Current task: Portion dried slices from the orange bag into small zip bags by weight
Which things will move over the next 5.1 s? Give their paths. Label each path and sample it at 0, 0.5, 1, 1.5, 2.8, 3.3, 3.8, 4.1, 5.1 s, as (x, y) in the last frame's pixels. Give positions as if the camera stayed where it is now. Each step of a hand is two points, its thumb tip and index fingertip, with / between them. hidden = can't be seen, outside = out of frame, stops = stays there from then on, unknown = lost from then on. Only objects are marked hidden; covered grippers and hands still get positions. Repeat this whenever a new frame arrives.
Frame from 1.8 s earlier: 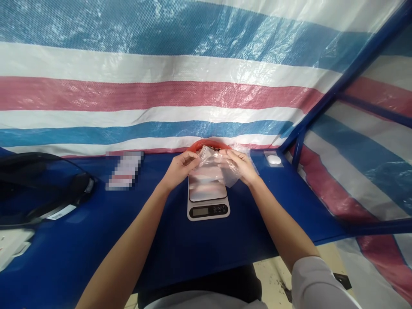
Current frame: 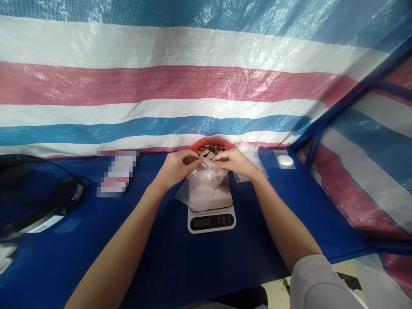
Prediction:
small clear zip bag: (202, 183) (205, 181) (205, 180) (209, 177) (203, 171) (200, 166) (186, 157) (187, 158) (189, 159)
left hand: (204, 161)/(200, 161) (209, 158)/(202, 172) (206, 162)/(199, 172) (215, 168)/(210, 148) (217, 172)/(209, 150) (212, 168)/(206, 149) (196, 157)/(188, 142) (197, 159)/(190, 143) (201, 161)/(196, 143)
right hand: (210, 165)/(209, 166) (209, 164)/(208, 168) (212, 165)/(214, 171) (214, 162)/(214, 164) (207, 164)/(205, 164) (208, 157)/(204, 155) (207, 156)/(203, 152) (208, 157)/(203, 155) (208, 149)/(205, 143)

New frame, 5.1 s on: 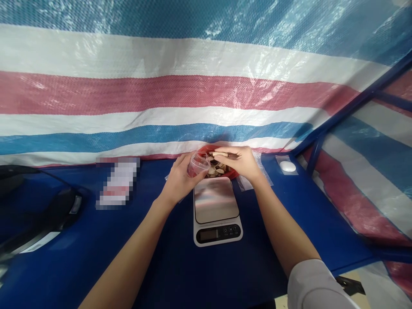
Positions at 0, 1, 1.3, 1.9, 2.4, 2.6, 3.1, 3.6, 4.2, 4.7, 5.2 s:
small clear zip bag: (195, 168) (200, 176) (188, 171) (186, 170) (186, 171) (186, 171) (190, 171) (190, 171) (187, 171) (189, 171) (196, 169)
handful of dried slices: (222, 154) (216, 165) (233, 155) (220, 157) (216, 155) (218, 153) (225, 154) (218, 155) (213, 161) (215, 160) (221, 154)
left hand: (207, 170)/(201, 151) (215, 177)/(210, 153) (203, 167)/(193, 148) (199, 170)/(191, 149) (199, 170)/(191, 149) (199, 170)/(191, 150) (204, 172)/(196, 152) (202, 170)/(195, 151) (199, 169)/(192, 150) (200, 170)/(194, 152) (210, 173)/(203, 149)
right hand: (214, 158)/(212, 152) (207, 171)/(202, 168) (225, 157)/(218, 152) (216, 157)/(211, 152) (212, 158)/(210, 152) (215, 156)/(211, 150) (218, 158)/(217, 152) (216, 158)/(211, 148) (210, 165)/(204, 157) (211, 161)/(205, 157) (223, 158)/(217, 146)

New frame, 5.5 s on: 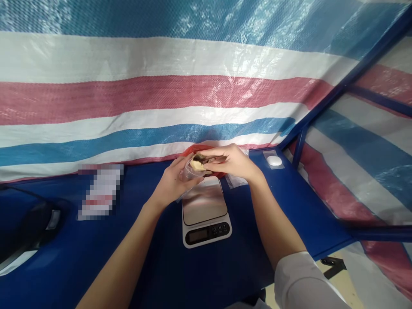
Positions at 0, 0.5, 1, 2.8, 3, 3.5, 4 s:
small clear zip bag: (190, 176) (187, 187) (186, 185) (186, 187) (185, 187) (184, 187) (179, 189)
handful of dried slices: (201, 162) (203, 169) (202, 169) (199, 172) (199, 172) (196, 174) (182, 186)
left hand: (204, 178)/(198, 153) (205, 183)/(198, 155) (205, 182)/(196, 153) (206, 182)/(201, 167) (207, 183)/(200, 163) (205, 181)/(198, 158) (185, 166)/(190, 166)
right hand: (204, 168)/(195, 157) (197, 176)/(198, 179) (195, 177)/(188, 174) (194, 179)/(188, 177) (193, 178)/(189, 181) (192, 179)/(190, 182) (191, 174)/(186, 176)

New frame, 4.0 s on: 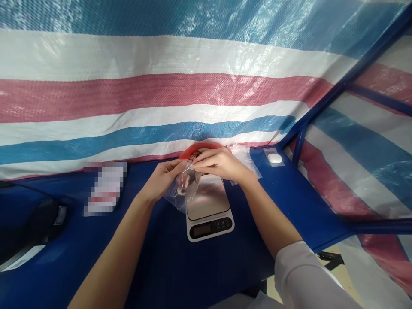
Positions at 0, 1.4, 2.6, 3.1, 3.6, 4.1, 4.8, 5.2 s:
small clear zip bag: (183, 185) (207, 189) (209, 186) (209, 186) (209, 186) (209, 186) (212, 190) (211, 195)
handful of dried slices: (186, 182) (201, 191) (204, 188) (204, 188) (204, 188) (204, 188) (207, 193) (205, 198)
left hand: (189, 162)/(193, 163) (190, 194)/(192, 183) (179, 198)/(176, 183) (179, 197)/(177, 182) (179, 197)/(177, 182) (178, 195)/(175, 182) (204, 196)/(207, 184) (203, 196)/(204, 187)
right hand: (195, 170)/(190, 172) (224, 179)/(221, 173) (235, 190)/(230, 181) (234, 190)/(228, 180) (234, 190)/(229, 180) (236, 188)/(231, 180) (229, 183)/(227, 175) (224, 188)/(222, 180)

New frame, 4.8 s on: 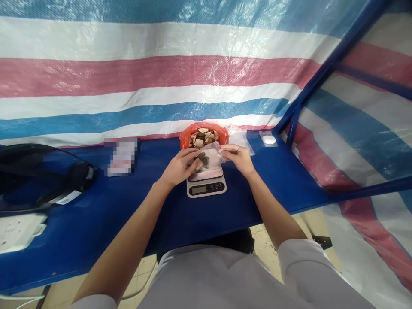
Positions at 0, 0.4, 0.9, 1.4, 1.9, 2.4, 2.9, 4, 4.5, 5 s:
handful of dried slices: (202, 160) (200, 164) (197, 163) (205, 166) (204, 166) (214, 168) (208, 168) (208, 170) (208, 171) (209, 173)
left hand: (199, 161)/(203, 154) (198, 159)/(200, 156) (209, 138)/(212, 139) (200, 139)/(199, 142) (194, 138)/(194, 143) (197, 144)/(196, 148) (191, 143)/(190, 147) (192, 147)/(192, 151) (196, 147)/(195, 150) (198, 148)/(197, 150)
right hand: (220, 152)/(220, 148) (216, 155)/(216, 151) (211, 144)/(208, 143) (215, 139)/(214, 141) (212, 139)/(211, 143) (216, 139)/(216, 143) (213, 141)/(214, 145) (209, 143)/(209, 147) stops

